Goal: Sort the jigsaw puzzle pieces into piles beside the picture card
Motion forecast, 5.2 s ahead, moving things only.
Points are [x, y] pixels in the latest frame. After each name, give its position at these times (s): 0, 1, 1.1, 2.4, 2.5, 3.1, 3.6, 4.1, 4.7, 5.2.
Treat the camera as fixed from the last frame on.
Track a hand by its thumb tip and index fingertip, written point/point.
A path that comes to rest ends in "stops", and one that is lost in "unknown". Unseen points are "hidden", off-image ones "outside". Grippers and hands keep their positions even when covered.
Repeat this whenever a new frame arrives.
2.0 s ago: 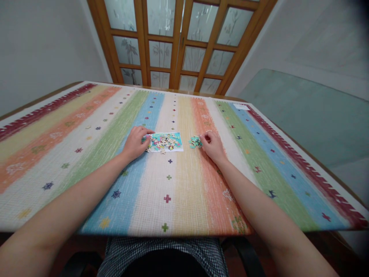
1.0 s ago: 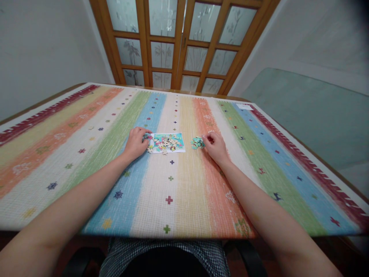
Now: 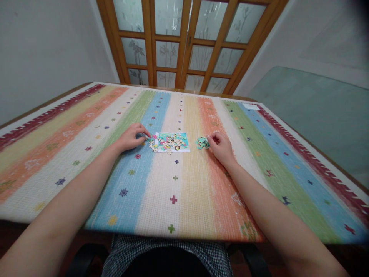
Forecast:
left hand: [146, 138]/[150, 138] [169, 151]/[173, 143] [172, 155]/[175, 143] [171, 155]/[174, 143] [171, 155]/[173, 144] [170, 148]/[169, 141] [169, 145]/[170, 144] stops
right hand: [208, 137]/[211, 142] [207, 137]/[210, 142] [207, 137]/[210, 142] [178, 145]/[176, 142] [180, 145]/[177, 142] [179, 146]/[176, 142] [175, 146]/[173, 142] [171, 148]/[170, 145] stops

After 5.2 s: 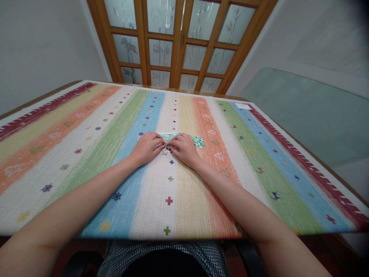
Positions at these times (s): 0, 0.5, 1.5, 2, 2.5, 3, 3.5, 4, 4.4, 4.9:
small turquoise jigsaw puzzle piece: [167, 144] [180, 139] [193, 137] hidden hidden hidden hidden hidden hidden hidden
left hand: [164, 146]/[164, 145] [163, 143]/[165, 139] [160, 143]/[163, 140] [165, 155]/[164, 145] [163, 150]/[164, 147] [157, 141]/[158, 143] [155, 141]/[159, 140] [156, 147]/[159, 144] [154, 144]/[157, 141] [162, 144]/[163, 135]
right hand: [168, 147]/[167, 146] [180, 138]/[179, 139] [194, 134]/[193, 139] [181, 143]/[180, 146] stops

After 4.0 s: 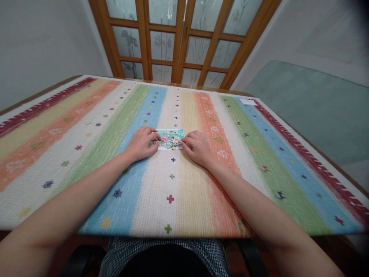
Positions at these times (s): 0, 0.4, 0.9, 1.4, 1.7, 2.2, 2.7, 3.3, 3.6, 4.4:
small turquoise jigsaw puzzle piece: hidden hidden hidden hidden hidden hidden hidden hidden [174, 139] [204, 135]
left hand: [158, 143]/[160, 140] [155, 141]/[158, 138] [164, 141]/[165, 131] [165, 139]/[165, 136] [167, 140]/[165, 136] [165, 138]/[163, 137] [165, 138]/[163, 136] [165, 134]/[163, 135] [171, 139]/[169, 140] [163, 137]/[166, 136]
right hand: [180, 143]/[180, 144] [181, 143]/[180, 144] [180, 141]/[180, 144] [180, 141]/[179, 143] [180, 141]/[179, 143] [181, 141]/[180, 144] [181, 140]/[180, 144] [180, 140]/[180, 142] [177, 141]/[174, 140] [206, 135]/[204, 137]

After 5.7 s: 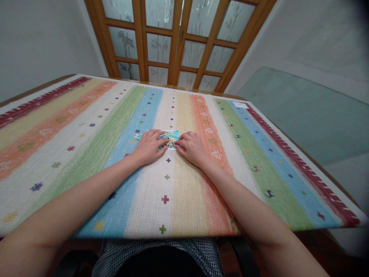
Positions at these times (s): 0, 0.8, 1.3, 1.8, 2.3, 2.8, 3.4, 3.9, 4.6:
small turquoise jigsaw puzzle piece: hidden [175, 143] [178, 140] [177, 139] [179, 137] [177, 139] [179, 135] [178, 135] [196, 135]
right hand: [175, 145]/[174, 146] [175, 145]/[175, 147] [179, 140]/[177, 141] [176, 140]/[176, 141] [181, 136]/[179, 138] [178, 138]/[178, 139] [182, 136]/[178, 135] [179, 136]/[177, 136] [196, 133]/[198, 136]

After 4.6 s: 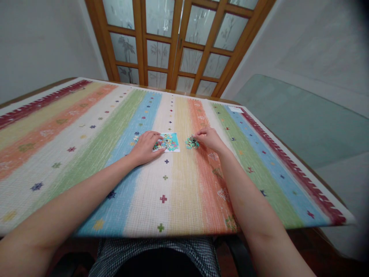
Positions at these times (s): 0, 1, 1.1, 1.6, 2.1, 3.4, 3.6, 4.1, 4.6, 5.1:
left hand: [164, 149]/[163, 141] [164, 150]/[162, 140] [164, 150]/[162, 140] [165, 150]/[162, 140] [164, 150]/[162, 140] [163, 152]/[161, 143] [162, 153]/[160, 146] [161, 153]/[160, 144] [161, 151]/[159, 145] [160, 151]/[156, 143]
right hand: [193, 136]/[196, 139] [173, 140]/[171, 139] [171, 143]/[169, 140] [166, 142]/[167, 141] [166, 140]/[168, 138] [176, 136]/[176, 140] [167, 147]/[165, 147] [165, 148]/[163, 148] [171, 144]/[171, 146] [166, 152]/[160, 147]

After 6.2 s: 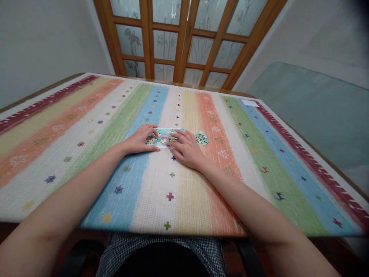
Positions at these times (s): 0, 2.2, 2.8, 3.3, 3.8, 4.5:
small jigsaw puzzle piece: hidden hidden hidden [156, 138] [159, 141] [149, 131]
left hand: [159, 151]/[156, 139] [158, 151]/[159, 135] [154, 148]/[156, 136] [154, 140]/[156, 138] [157, 141]/[159, 139] [147, 131]/[149, 130]
right hand: [171, 149]/[167, 145] [208, 124]/[207, 132] [170, 151]/[165, 144] [173, 149]/[167, 143] [171, 151]/[166, 145] [164, 148]/[163, 150]

